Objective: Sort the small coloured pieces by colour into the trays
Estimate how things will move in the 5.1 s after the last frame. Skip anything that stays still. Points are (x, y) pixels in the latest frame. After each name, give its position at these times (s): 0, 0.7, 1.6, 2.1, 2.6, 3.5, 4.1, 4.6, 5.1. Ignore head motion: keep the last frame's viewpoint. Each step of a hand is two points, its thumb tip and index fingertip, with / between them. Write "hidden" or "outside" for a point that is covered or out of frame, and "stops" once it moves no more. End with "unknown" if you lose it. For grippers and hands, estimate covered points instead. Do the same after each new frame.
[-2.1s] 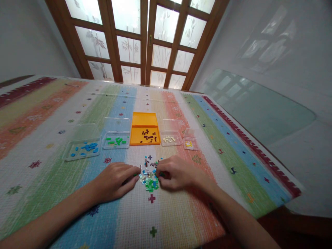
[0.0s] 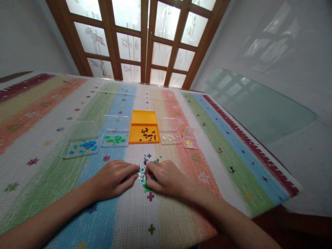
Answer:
small yellow piece: (146, 172) hidden (186, 139) hidden hidden hidden hidden hidden hidden
small blue piece: hidden hidden hidden hidden hidden hidden (140, 172) (101, 142) (93, 144)
left hand: (137, 175)/(140, 174) (137, 175)/(140, 173) (137, 175)/(140, 173) (136, 176)/(139, 173) (136, 174)/(138, 175) (137, 176)/(142, 173) (137, 175)/(141, 174) (97, 145)/(100, 142) (94, 147)/(98, 144)
right hand: (147, 176)/(148, 175) (180, 140)/(181, 144) (187, 139)/(185, 139) (161, 159)/(158, 160) (160, 161)/(157, 162) (161, 161)/(158, 161) (145, 174)/(142, 171) (144, 175)/(144, 175) (147, 176)/(146, 178)

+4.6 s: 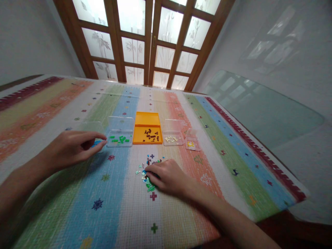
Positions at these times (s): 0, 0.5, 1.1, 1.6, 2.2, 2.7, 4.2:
small blue piece: (107, 141) (100, 143) hidden hidden hidden hidden hidden
small blue piece: hidden hidden (146, 171) (143, 171) (100, 140) (101, 143) hidden
left hand: (103, 144)/(106, 141) (101, 146)/(104, 144) (143, 176)/(150, 172) (140, 172)/(143, 174) (99, 140)/(97, 140) (98, 143)/(99, 142) (102, 144)/(101, 142)
right hand: (147, 175)/(147, 175) (150, 175)/(149, 178) (150, 172)/(150, 171) (152, 171)/(150, 171) (153, 172)/(151, 172) (152, 172)/(151, 173) (154, 162)/(153, 167)

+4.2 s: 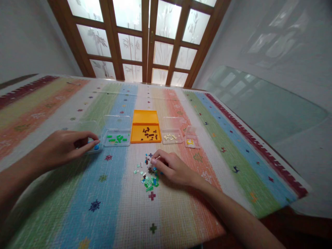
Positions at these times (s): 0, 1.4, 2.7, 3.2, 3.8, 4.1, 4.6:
left hand: (98, 144)/(98, 142) (125, 164)/(128, 164) (92, 139)/(91, 141) (83, 137)/(82, 142) (136, 170)/(146, 163) (141, 173)/(150, 167) (143, 174)/(150, 170)
right hand: (152, 162)/(152, 167) (166, 157)/(161, 157) (148, 174)/(150, 176) (152, 170)/(152, 173) (152, 158)/(145, 156) (150, 158)/(145, 157) (152, 158)/(151, 161)

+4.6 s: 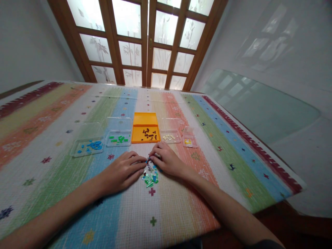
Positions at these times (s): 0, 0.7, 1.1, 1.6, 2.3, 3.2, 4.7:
small blue piece: hidden hidden (150, 155) (151, 155) (149, 156) (147, 159) (95, 140)
left hand: (143, 171)/(150, 167) (143, 171)/(152, 167) (143, 169)/(149, 168) (145, 165)/(149, 164) (144, 161)/(147, 163) (143, 163)/(147, 161) (98, 141)/(95, 141)

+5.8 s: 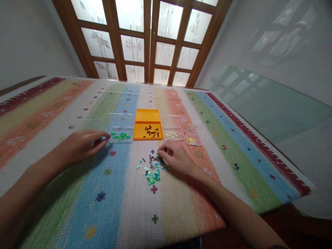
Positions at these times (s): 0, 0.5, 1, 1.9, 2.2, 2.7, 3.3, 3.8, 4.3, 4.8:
small green piece: (138, 167) (138, 166) (139, 166) (137, 165) (138, 164) (133, 158) hidden hidden hidden hidden
left hand: (107, 142)/(110, 142) (140, 165)/(143, 164) (138, 167)/(140, 167) (137, 167)/(138, 166) (137, 167)/(137, 168) (132, 161)/(132, 161) (126, 155)/(125, 154) (115, 136)/(113, 136) (115, 134)/(116, 134) (120, 142)/(123, 139)

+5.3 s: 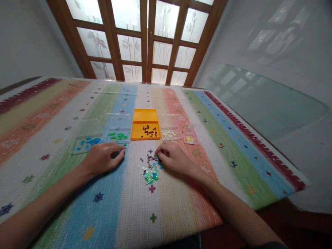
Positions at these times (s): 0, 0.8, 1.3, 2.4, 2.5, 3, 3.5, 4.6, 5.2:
small green piece: (125, 147) (117, 138) hidden hidden hidden hidden hidden hidden hidden
small green piece: hidden hidden hidden hidden (144, 169) (127, 140) (123, 129) hidden hidden
left hand: (124, 152)/(125, 153) (116, 142)/(115, 141) (103, 134)/(105, 129) (140, 172)/(146, 169) (141, 172)/(147, 170) (125, 144)/(127, 143) (124, 132)/(125, 131) (146, 158)/(151, 157) (118, 133)/(120, 132)
right hand: (162, 154)/(156, 157) (161, 155)/(156, 157) (162, 154)/(156, 157) (159, 157)/(153, 158) (158, 157)/(154, 159) (157, 157)/(156, 159) (156, 156)/(155, 158) (150, 156)/(148, 159) (158, 149)/(155, 151)

